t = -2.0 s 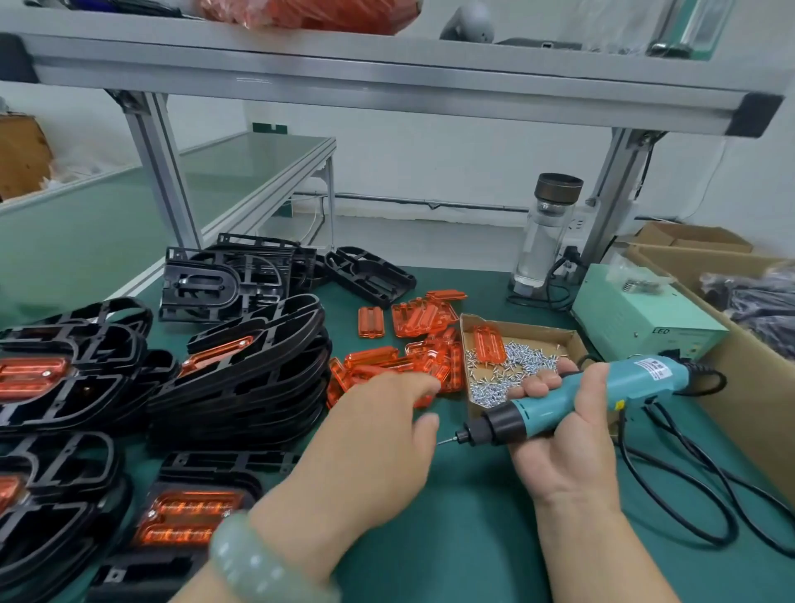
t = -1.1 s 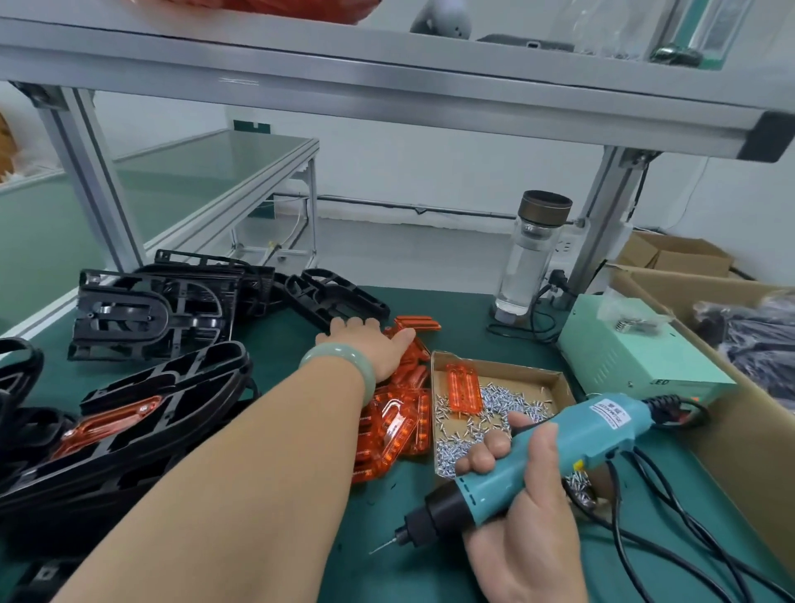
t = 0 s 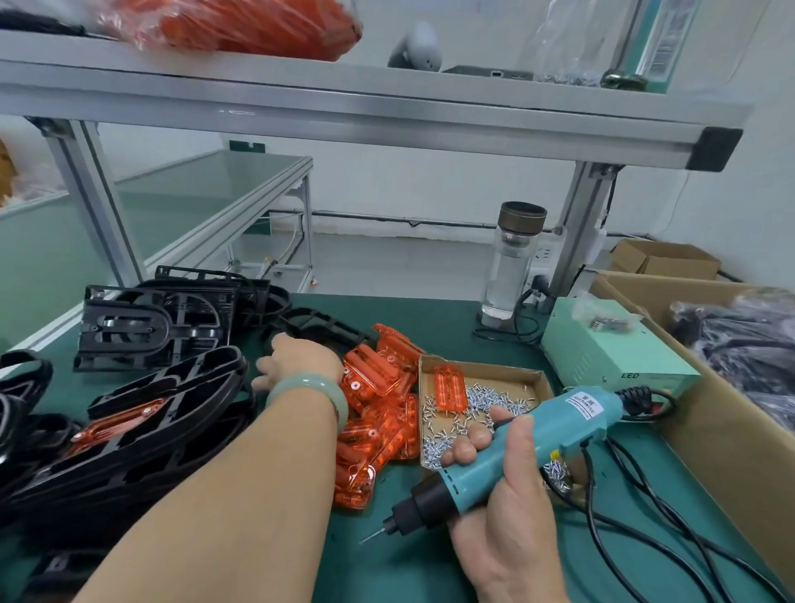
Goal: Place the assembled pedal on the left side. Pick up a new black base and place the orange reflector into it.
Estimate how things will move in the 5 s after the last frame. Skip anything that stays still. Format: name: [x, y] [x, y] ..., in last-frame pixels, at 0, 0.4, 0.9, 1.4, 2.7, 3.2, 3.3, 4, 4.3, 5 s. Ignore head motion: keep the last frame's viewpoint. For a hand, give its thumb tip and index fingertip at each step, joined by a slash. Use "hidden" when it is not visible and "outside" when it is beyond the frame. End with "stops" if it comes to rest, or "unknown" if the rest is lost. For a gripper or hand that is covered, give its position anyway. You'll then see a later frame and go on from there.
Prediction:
teal electric screwdriver: [509, 455] [517, 459] [529, 457] [586, 469] [569, 463] [569, 465] [568, 462] [562, 462] stops
black plastic pedal base: [317, 331] [323, 300] [350, 280] [411, 456] outside stops
orange reflector: hidden hidden hidden hidden [343, 438] [349, 435] [361, 431] [353, 599] outside outside
left hand: [313, 366]/[282, 340] [303, 353]/[278, 303] [326, 331]/[303, 275] [354, 419]/[408, 362] [327, 459]/[375, 432] [363, 439]/[352, 389] [354, 439]/[357, 416] [336, 537]/[399, 491] [346, 561]/[396, 524] outside/[378, 511]
right hand: [520, 415]/[492, 407] [527, 414]/[499, 408] [544, 414]/[509, 410] [602, 418]/[577, 413] [580, 414]/[555, 411] [577, 412]/[550, 409] [573, 413]/[548, 410] [571, 415]/[545, 414] [568, 417]/[543, 415] [566, 418]/[540, 417]

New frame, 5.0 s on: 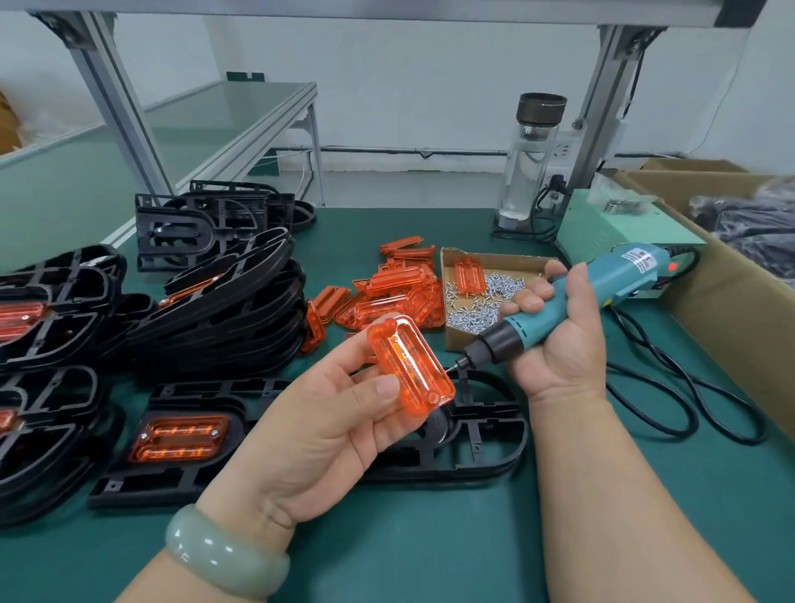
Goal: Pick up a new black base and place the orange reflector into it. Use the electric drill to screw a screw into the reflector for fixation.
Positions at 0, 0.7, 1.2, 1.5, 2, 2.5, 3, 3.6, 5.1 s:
orange reflector: [411, 364] [379, 366] [390, 413] [400, 416] [398, 418] [401, 418] [396, 414] stops
left hand: [413, 384]/[417, 323] [369, 368]/[401, 353] [390, 375]/[401, 378] [401, 378]/[410, 378] [395, 378]/[402, 374] [393, 398]/[410, 392] [412, 337]/[425, 337] [480, 313]/[493, 317] [472, 254]/[481, 259]

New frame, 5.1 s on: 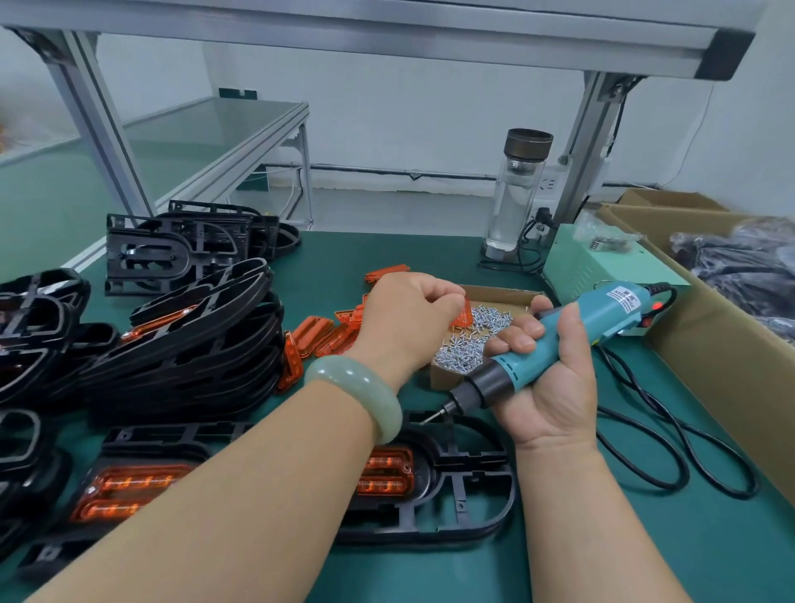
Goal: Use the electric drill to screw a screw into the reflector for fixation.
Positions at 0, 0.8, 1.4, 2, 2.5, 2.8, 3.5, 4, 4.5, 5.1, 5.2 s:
teal electric screwdriver: [551, 343] [551, 353] [543, 366] [553, 369] [561, 370] [564, 371] [561, 369] [560, 367] [554, 366] stops
left hand: [460, 293]/[469, 299] [342, 358]/[345, 341] [346, 368]/[353, 352] [359, 376]/[359, 351] [374, 388]/[391, 380] [380, 398]/[396, 391] [396, 399]/[410, 402] [394, 390]/[408, 400] [390, 391]/[402, 418] stops
right hand: [565, 302]/[538, 301] [564, 304]/[549, 310] [554, 318]/[539, 320] [573, 319]/[551, 323] [587, 320]/[564, 327] [595, 321]/[568, 326] [589, 322]/[564, 325] [580, 319]/[559, 322] [571, 320]/[552, 322] stops

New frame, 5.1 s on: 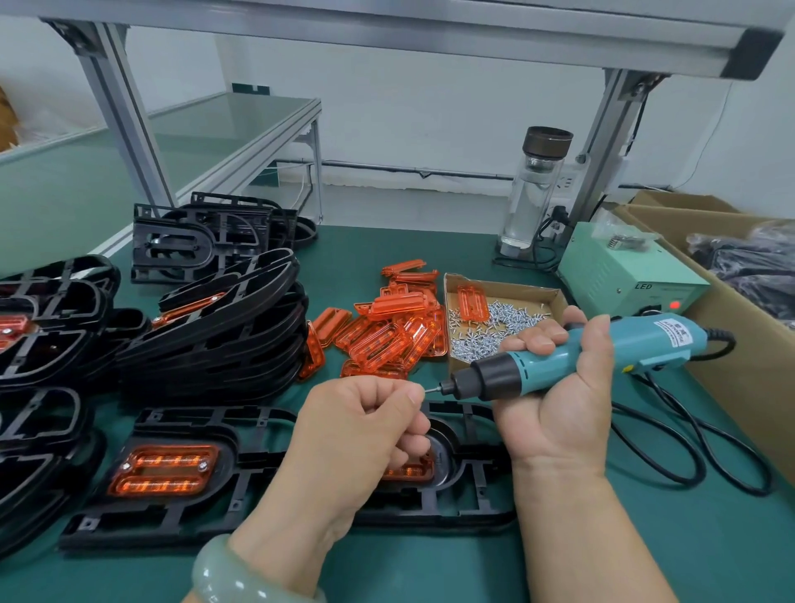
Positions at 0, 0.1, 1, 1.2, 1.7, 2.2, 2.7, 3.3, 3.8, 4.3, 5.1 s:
teal electric screwdriver: [574, 358] [573, 358] [595, 359] [603, 360] [590, 347] [613, 353] [597, 331] [586, 312] [570, 297] [557, 296] [540, 284]
small silver screw: [424, 392] [425, 392] [433, 390] [438, 395] [418, 412] [438, 441] [431, 449] [430, 453] [429, 456] [425, 459] hidden
left hand: [419, 382]/[431, 404] [419, 381]/[430, 402] [385, 416]/[398, 409] [403, 430]/[412, 427] [405, 435]/[424, 422] [406, 435]/[425, 424] [402, 435]/[422, 429] [405, 439]/[421, 427] [405, 437]/[421, 426] [405, 440]/[420, 428] [412, 441]/[414, 433]
right hand: [595, 314]/[572, 314] [597, 313]/[573, 315] [623, 314]/[596, 318] [622, 312]/[598, 322] [595, 300]/[571, 306] [587, 301]/[587, 320] [539, 301]/[550, 311] [520, 296]/[529, 301] [497, 298]/[508, 291] [482, 304]/[491, 294] [462, 305]/[466, 288]

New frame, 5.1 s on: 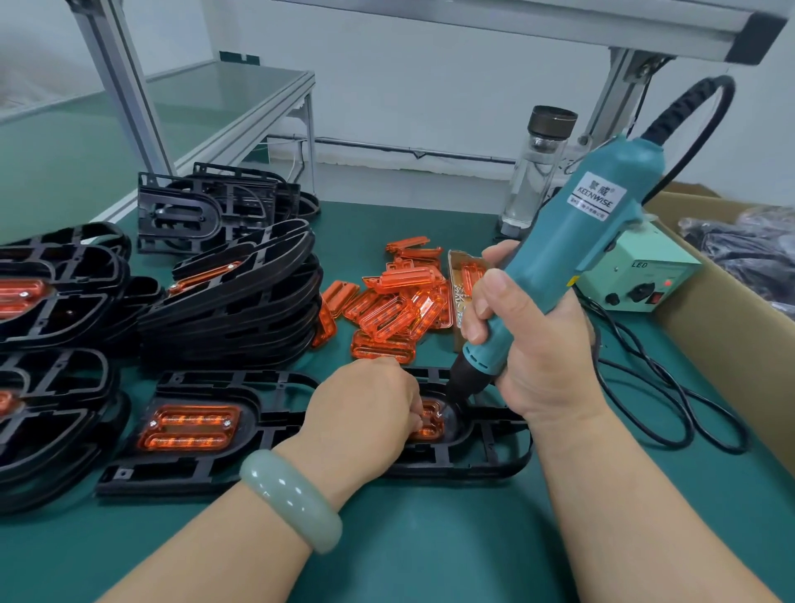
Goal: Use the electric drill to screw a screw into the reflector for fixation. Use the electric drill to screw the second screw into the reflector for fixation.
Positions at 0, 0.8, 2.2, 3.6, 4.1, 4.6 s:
teal electric screwdriver: [555, 252] [548, 254] [599, 275] [593, 324] [584, 324] [582, 324]
orange reflector: [471, 279] [471, 279] [471, 279] [471, 279] [512, 285] [506, 286]
left hand: [423, 404]/[424, 398] [424, 404]/[423, 400] [427, 397]/[425, 390] [488, 309]/[514, 280] [486, 312]/[491, 318] [489, 285]/[504, 280]
right hand: [480, 272]/[484, 257] [467, 281]/[486, 280] [561, 236]/[556, 252] [605, 285]/[578, 285] [594, 286]/[569, 285] [588, 284]/[565, 284]

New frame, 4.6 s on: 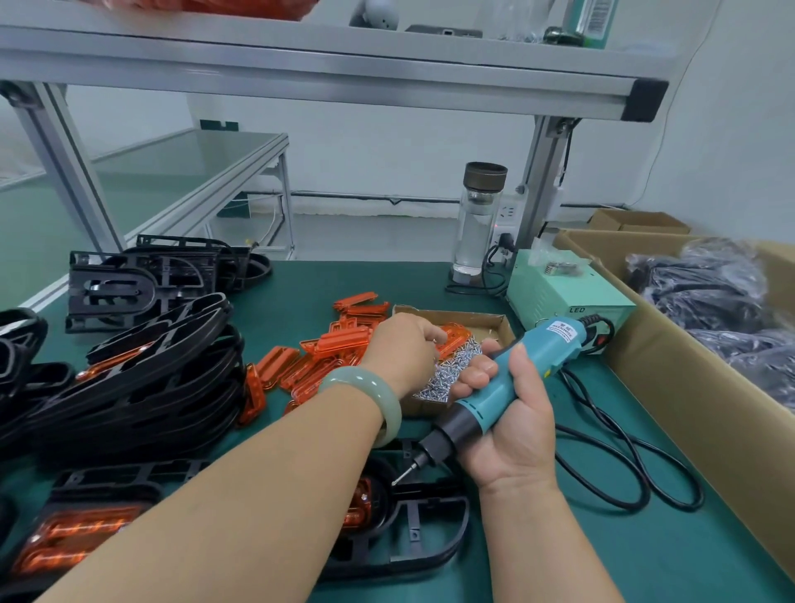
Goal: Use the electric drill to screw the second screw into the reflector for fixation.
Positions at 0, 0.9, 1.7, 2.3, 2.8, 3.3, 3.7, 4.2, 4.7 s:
left hand: [427, 342]/[444, 335] [441, 359]/[444, 343] [383, 377]/[383, 357] [346, 444]/[354, 417] [377, 450]/[392, 440] [366, 446]/[383, 431] [362, 439]/[380, 431] [357, 429]/[374, 439] [357, 427]/[370, 458]
right hand: [508, 343]/[488, 343] [511, 342]/[490, 345] [524, 342]/[504, 342] [533, 343]/[514, 347] [534, 344]/[511, 348] [526, 344]/[511, 347] [522, 343]/[509, 346] [518, 344]/[508, 349] [510, 346]/[501, 352]

